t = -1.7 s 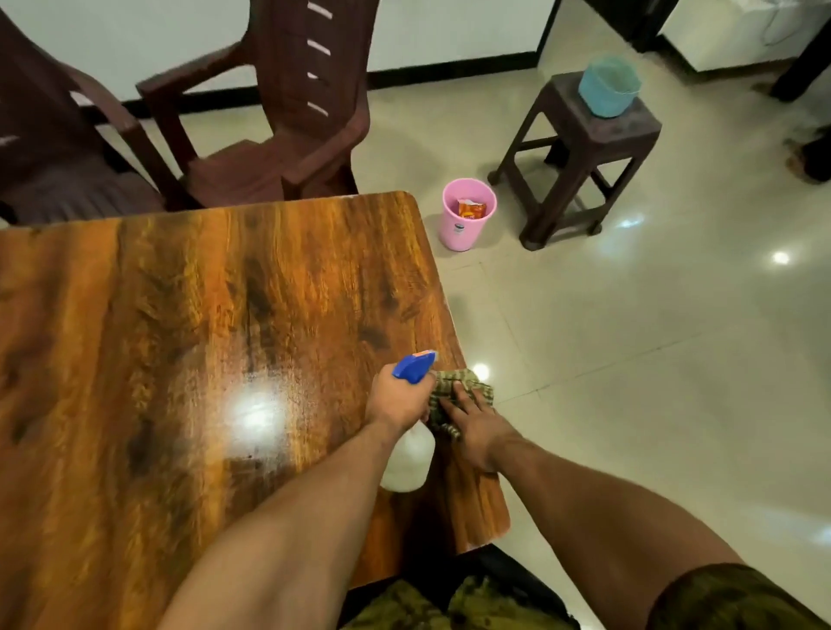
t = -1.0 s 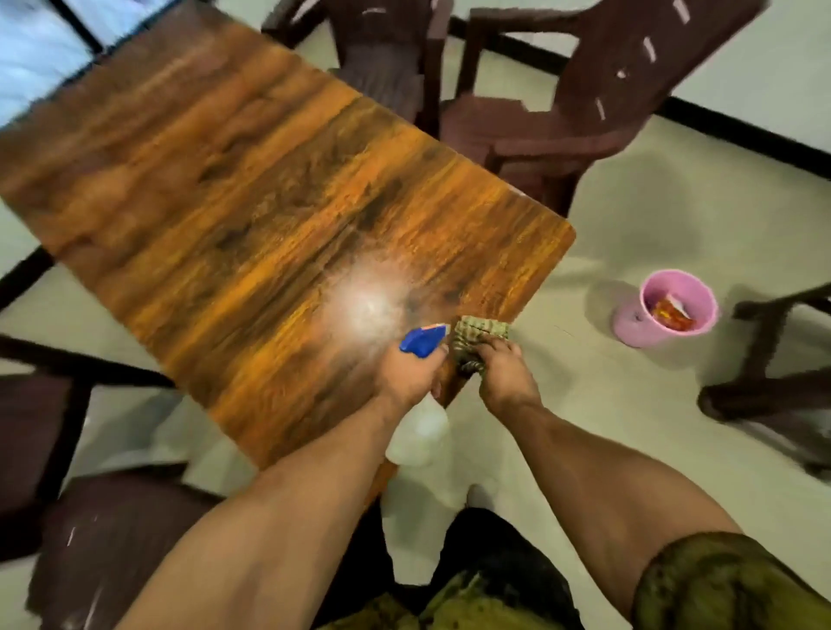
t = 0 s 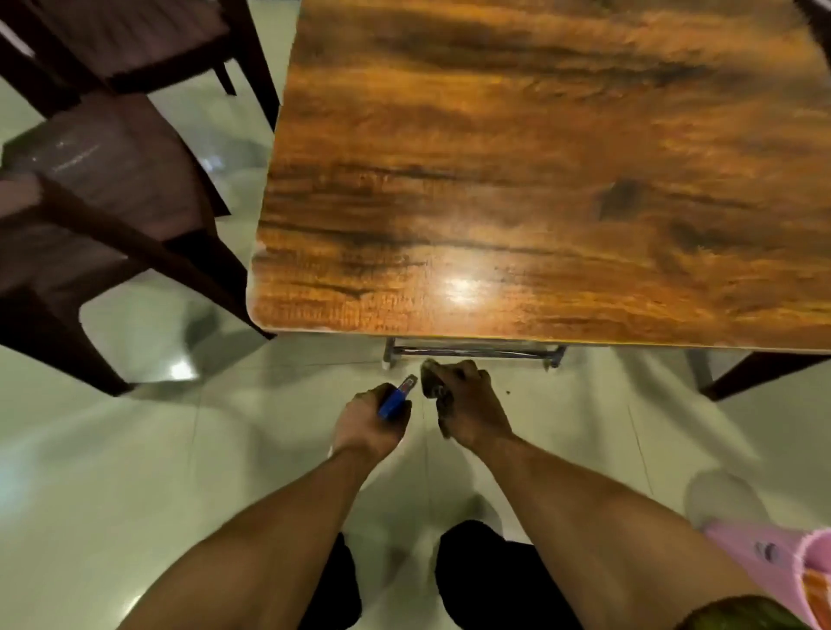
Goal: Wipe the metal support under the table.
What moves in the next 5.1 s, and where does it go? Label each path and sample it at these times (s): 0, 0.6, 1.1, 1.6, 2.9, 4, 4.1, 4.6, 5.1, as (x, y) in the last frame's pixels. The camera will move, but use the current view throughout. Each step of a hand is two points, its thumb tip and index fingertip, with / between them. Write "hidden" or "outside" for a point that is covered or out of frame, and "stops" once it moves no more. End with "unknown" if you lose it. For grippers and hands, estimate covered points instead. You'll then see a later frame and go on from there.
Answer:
white spray bottle with blue nozzle: (392, 407) (384, 344) (390, 285) (371, 288) (372, 303) (360, 346) (358, 345) (362, 348) (350, 378)
green checkered rag: (438, 392) (419, 343) (421, 252) (400, 215) (404, 265) (392, 333) (394, 308) (391, 354) (389, 366)
left hand: (407, 401)/(400, 403) (393, 346)/(392, 344) (406, 282)/(403, 282) (382, 287)/(382, 289) (385, 300)/(384, 306) (371, 344)/(368, 350) (369, 343)/(366, 349) (374, 347)/(372, 350) (364, 345)/(360, 349)
right hand: (449, 402)/(428, 364) (427, 339)/(420, 322) (425, 250)/(433, 228) (415, 229)/(400, 203) (416, 288)/(393, 263) (394, 345)/(378, 337) (399, 334)/(379, 322) (380, 370)/(368, 360) (389, 382)/(382, 374)

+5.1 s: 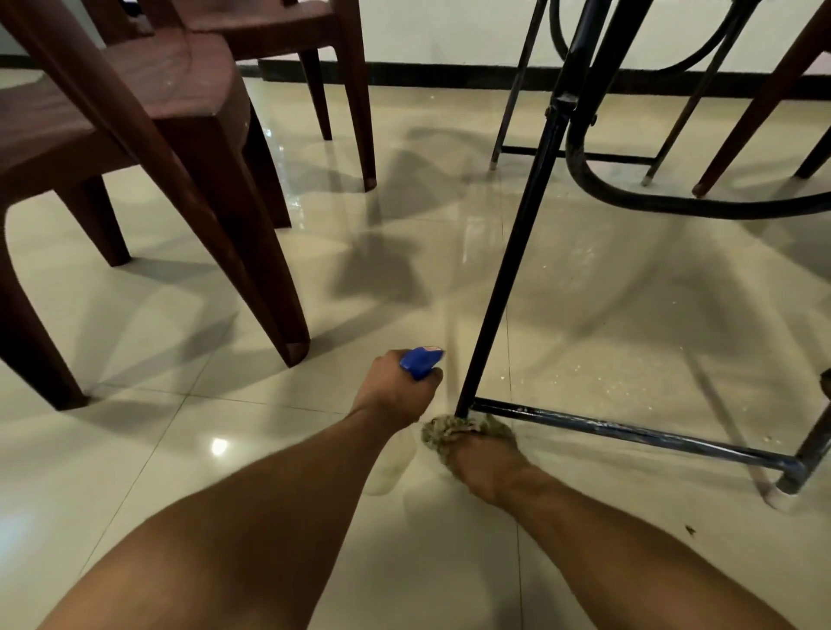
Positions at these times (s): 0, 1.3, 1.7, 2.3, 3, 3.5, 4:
white spray bottle with blue nozzle: (399, 429) (687, 506) (652, 484) (608, 412) (499, 385) (488, 353) (651, 418)
green checkered rag: (465, 434) (806, 442) (717, 459) (752, 433) (575, 415) (472, 476) outside
left hand: (433, 371)/(423, 380) (736, 461)/(719, 473) (709, 438)/(692, 447) (619, 422)/(598, 422) (510, 393)/(497, 398) (502, 364)/(492, 368) (671, 433)/(658, 435)
right hand: (462, 462)/(450, 448) (801, 488)/(804, 433) (725, 462)/(708, 420) (738, 453)/(792, 425) (591, 452)/(608, 399) (476, 463)/(470, 406) outside

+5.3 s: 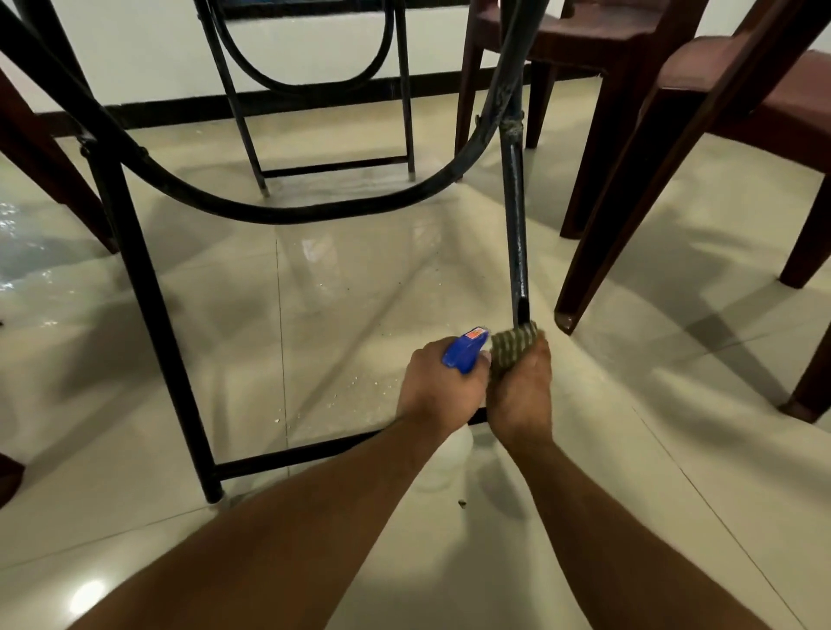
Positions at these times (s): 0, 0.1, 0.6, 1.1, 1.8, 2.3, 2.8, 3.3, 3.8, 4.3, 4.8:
white spray bottle with blue nozzle: (448, 422) (444, 426) (442, 412) (453, 376) (462, 353) (434, 234) (428, 229) (413, 308) (403, 328) (416, 278) (422, 399)
green checkered rag: (513, 346) (519, 372) (513, 309) (511, 262) (514, 357) (504, 195) (499, 222) (501, 113) (495, 102) (519, 236) (492, 391)
left hand: (480, 353)/(465, 378) (477, 350)/(462, 373) (476, 335)/(455, 361) (486, 297)/(473, 320) (498, 283)/(485, 306) (460, 224)/(457, 243) (457, 219)/(449, 240) (448, 228)/(433, 251) (439, 234)/(427, 253) (448, 261)/(430, 288) (443, 399)/(424, 417)
right hand: (493, 353)/(507, 348) (505, 369)/(513, 363) (497, 317)/(519, 305) (513, 291)/(536, 228) (525, 384)/(489, 333) (470, 249)/(448, 217) (494, 269)/(520, 177) (490, 157)/(544, 77) (516, 166)/(506, 44) (512, 275)/(487, 229) (496, 359)/(509, 386)

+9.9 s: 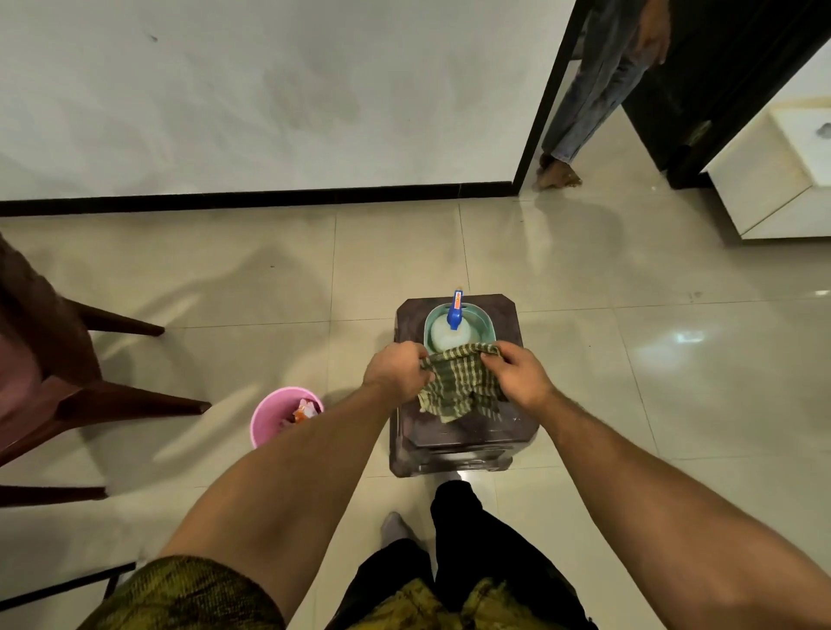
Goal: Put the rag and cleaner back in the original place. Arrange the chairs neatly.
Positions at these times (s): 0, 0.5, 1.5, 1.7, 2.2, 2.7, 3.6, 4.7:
green checkered rag: (458, 381) (454, 360) (467, 380) (466, 385) (462, 389) (462, 389) hidden hidden
left hand: (430, 373)/(426, 367) (463, 359)/(459, 363) (448, 390)/(431, 378) (444, 397)/(432, 386) (434, 400)/(417, 390) (303, 550)/(265, 522) outside unknown
right hand: (484, 355)/(475, 353) (473, 379)/(460, 362) (486, 397)/(489, 391) (486, 399)/(490, 396) (473, 398)/(474, 367) (328, 543)/(313, 496) outside unknown

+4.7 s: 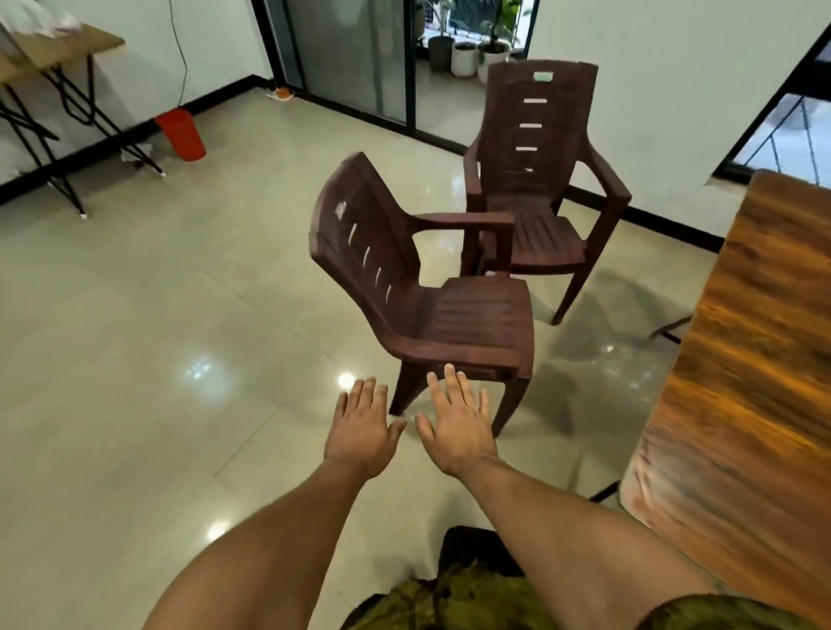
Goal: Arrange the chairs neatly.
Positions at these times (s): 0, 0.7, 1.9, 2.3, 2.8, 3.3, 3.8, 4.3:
brown plastic armchair: (441, 312) (449, 298) (453, 311) (459, 325) (489, 362) (523, 362) (521, 350) (540, 456)
left hand: (402, 411)/(381, 377) (332, 227)/(336, 214) (322, 194)/(345, 195) (330, 197)/(358, 195) (382, 213)/(407, 214) (438, 203)/(459, 210) (443, 176)/(470, 181) (463, 106)/(484, 109)
right hand: (418, 408)/(433, 368) (336, 237)/(351, 219) (307, 202)/(332, 225) (313, 203)/(325, 232) (360, 210)/(372, 251) (420, 205)/(427, 242) (442, 174)/(467, 191) (457, 94)/(479, 107)

